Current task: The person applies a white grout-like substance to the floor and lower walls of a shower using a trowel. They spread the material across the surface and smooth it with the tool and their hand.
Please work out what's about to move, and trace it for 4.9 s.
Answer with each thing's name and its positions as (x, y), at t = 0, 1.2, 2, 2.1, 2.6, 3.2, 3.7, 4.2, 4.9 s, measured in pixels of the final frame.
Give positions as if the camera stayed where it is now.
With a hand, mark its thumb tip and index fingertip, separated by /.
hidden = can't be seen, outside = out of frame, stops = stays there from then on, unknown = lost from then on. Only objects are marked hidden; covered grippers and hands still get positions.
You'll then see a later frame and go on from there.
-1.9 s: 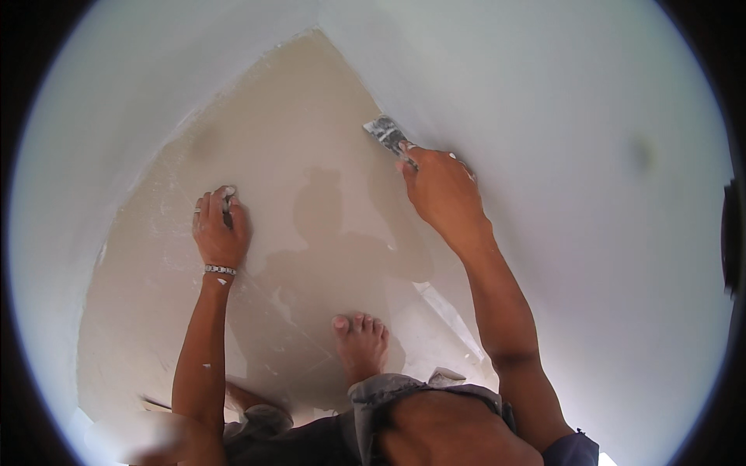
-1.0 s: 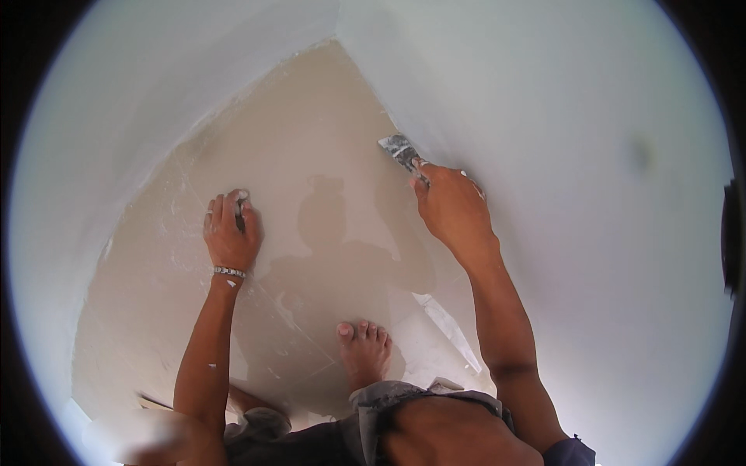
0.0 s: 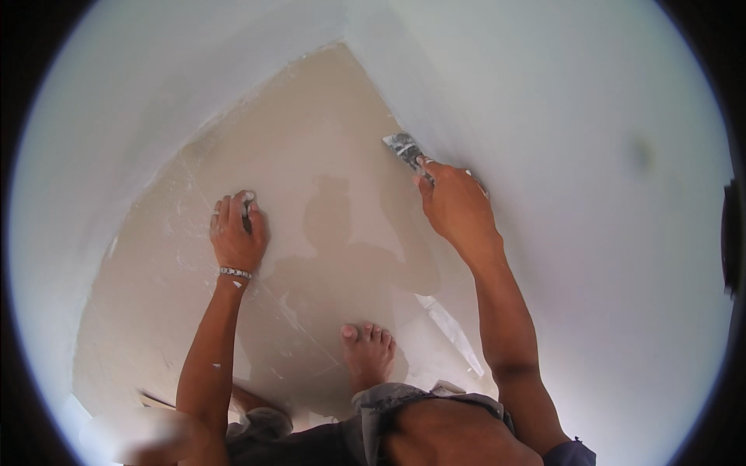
plaster-stained putty knife: (416, 160) (415, 144) (404, 143) (410, 148) (409, 143) (404, 139) (401, 132) (395, 122) (388, 104)
left hand: (250, 207)/(247, 195) (271, 204)/(267, 191) (271, 214)/(269, 202) (273, 211)/(270, 199) (275, 214)/(272, 202) (277, 217)/(275, 205) (278, 218)/(276, 207) stops
right hand: (422, 178)/(426, 170) (418, 158)/(421, 151) (407, 159)/(412, 150) (409, 160)/(415, 150) (412, 159)/(417, 160) (406, 151)/(410, 151) (402, 145)/(409, 144) (394, 134)/(402, 128) (384, 115)/(394, 108)

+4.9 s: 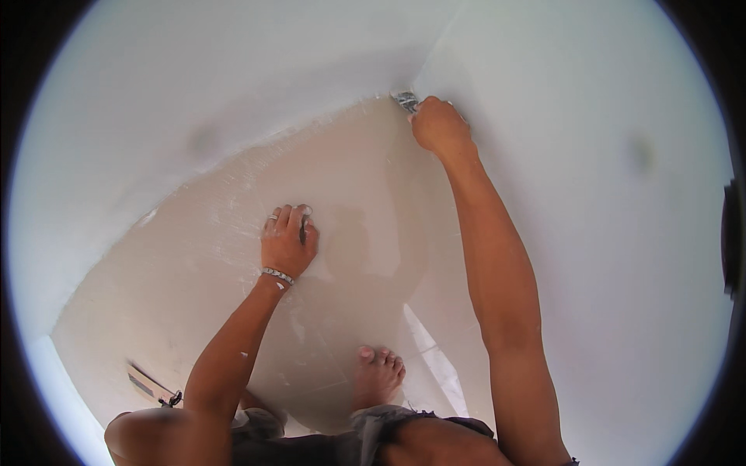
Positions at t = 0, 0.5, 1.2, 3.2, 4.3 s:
plaster-stained putty knife: (415, 108) (352, 237) (328, 247) (442, 107) (432, 93)
left hand: (307, 223)/(305, 210) (326, 207)/(317, 207) (286, 250)/(272, 266) (289, 359)/(292, 354) (292, 353)/(296, 347)
right hand: (411, 119)/(422, 113) (361, 237)/(363, 233) (333, 252)/(331, 232) (448, 114)/(457, 108) (440, 91)/(449, 90)

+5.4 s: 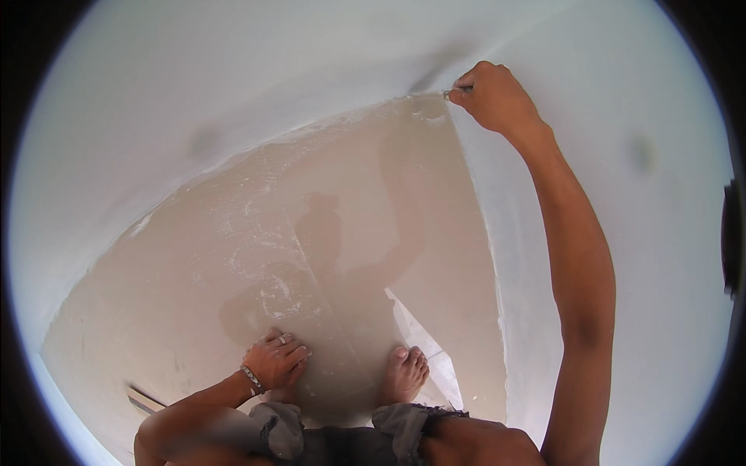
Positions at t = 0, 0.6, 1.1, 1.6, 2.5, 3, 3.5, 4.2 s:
plaster-stained putty knife: (445, 93) (439, 90) (426, 88) (416, 89) (425, 90) (443, 86) (446, 87) (451, 89)
right hand: (457, 95)/(465, 93) (449, 93)/(456, 88) (436, 92)/(446, 86) (426, 90)/(438, 88) (434, 94)/(446, 93) (454, 89)/(463, 85) (456, 91)/(464, 83) (461, 91)/(466, 84)

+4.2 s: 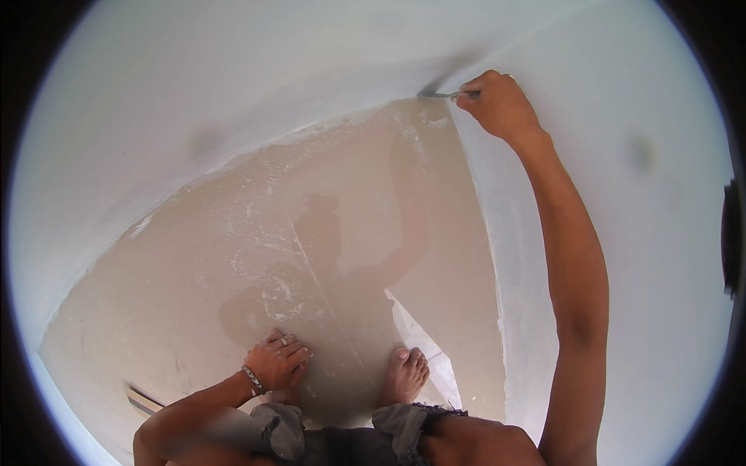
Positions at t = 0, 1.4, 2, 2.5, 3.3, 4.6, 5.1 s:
plaster-stained putty knife: (452, 96) (440, 94) (446, 96) (425, 96) (473, 103) (468, 99) (462, 100)
right hand: (461, 98)/(466, 90) (448, 98)/(455, 93) (451, 106)/(469, 115) (436, 100)/(448, 105) (479, 86)/(494, 105) (473, 91)/(481, 91) (474, 90)/(474, 93)

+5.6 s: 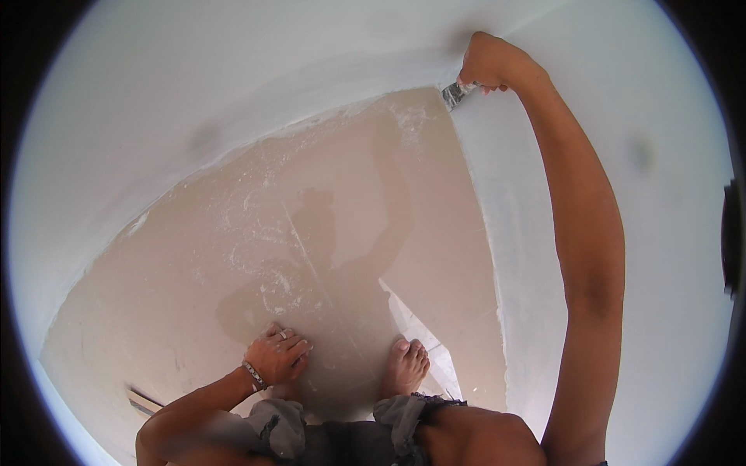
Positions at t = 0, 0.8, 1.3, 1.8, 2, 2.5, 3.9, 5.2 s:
plaster-stained putty knife: (462, 89) (451, 100) (455, 122) (454, 135) (423, 255) (391, 339) (442, 328) (451, 306)
left hand: (302, 354)/(306, 348) (302, 356)/(306, 348) (303, 354)/(307, 349) (303, 353)/(306, 344) (318, 345)/(315, 325) (349, 338)/(342, 337) (391, 116)/(376, 83) (401, 145)/(389, 103)
right hand: (470, 79)/(479, 82) (458, 90)/(468, 86) (468, 129)/(460, 119) (465, 152)/(461, 140) (433, 270)/(426, 251) (391, 347)/(381, 336) (428, 326)/(434, 314) (437, 305)/(442, 292)

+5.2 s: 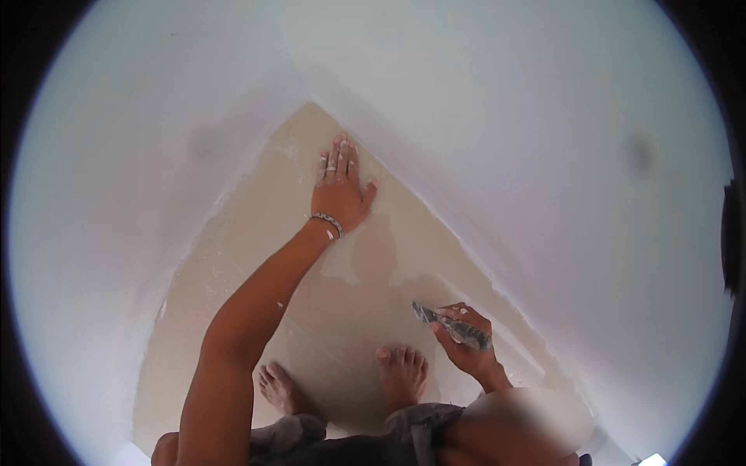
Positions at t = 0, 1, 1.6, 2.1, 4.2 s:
plaster-stained putty knife: (449, 324) (455, 319) (530, 163) (587, 130) (539, 240)
left hand: (371, 177)/(346, 142) (419, 279)/(425, 245) (513, 193)/(513, 205) (572, 113)/(572, 125) (525, 225)/(522, 234)
right hand: (435, 325)/(438, 312) (439, 315)/(447, 304) (524, 171)/(520, 152) (606, 136)/(598, 127) (547, 261)/(549, 242)

